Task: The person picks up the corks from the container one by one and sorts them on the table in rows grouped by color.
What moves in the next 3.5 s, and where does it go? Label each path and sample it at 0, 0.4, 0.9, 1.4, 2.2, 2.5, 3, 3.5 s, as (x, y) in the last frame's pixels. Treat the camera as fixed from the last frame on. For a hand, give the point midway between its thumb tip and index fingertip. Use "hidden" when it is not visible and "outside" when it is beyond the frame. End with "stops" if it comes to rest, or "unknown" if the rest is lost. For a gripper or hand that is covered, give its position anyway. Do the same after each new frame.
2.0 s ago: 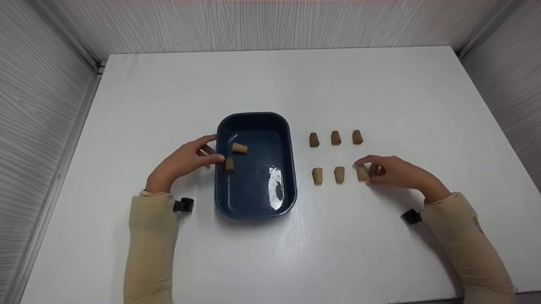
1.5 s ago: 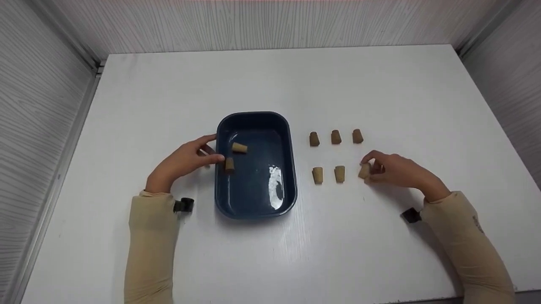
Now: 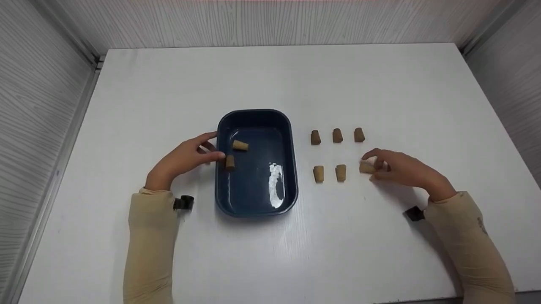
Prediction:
right hand: (364, 166) (365, 165) (367, 167) (365, 171) (363, 169) (366, 166) (365, 154) (338, 143)

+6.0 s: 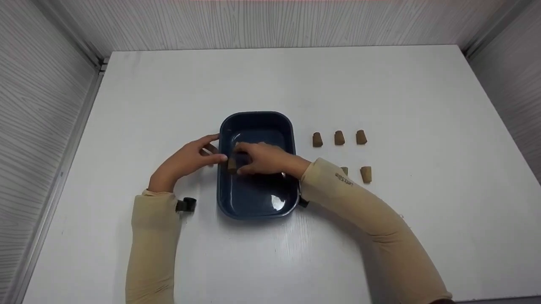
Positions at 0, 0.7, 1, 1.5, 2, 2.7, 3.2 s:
dark brown cork: (232, 165) (232, 165) (232, 167) (233, 166) (234, 165) (253, 149) (295, 128)
right hand: (232, 159) (231, 162) (230, 166) (233, 165) (231, 159) (254, 147) (295, 125)

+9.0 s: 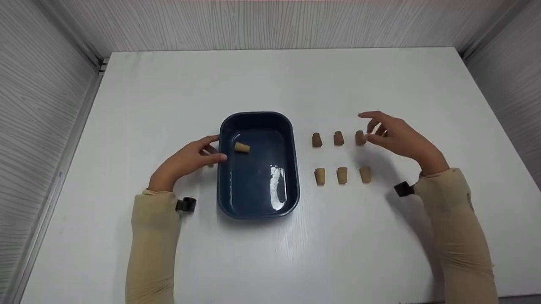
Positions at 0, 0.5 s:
right hand: (357, 123) (325, 126)

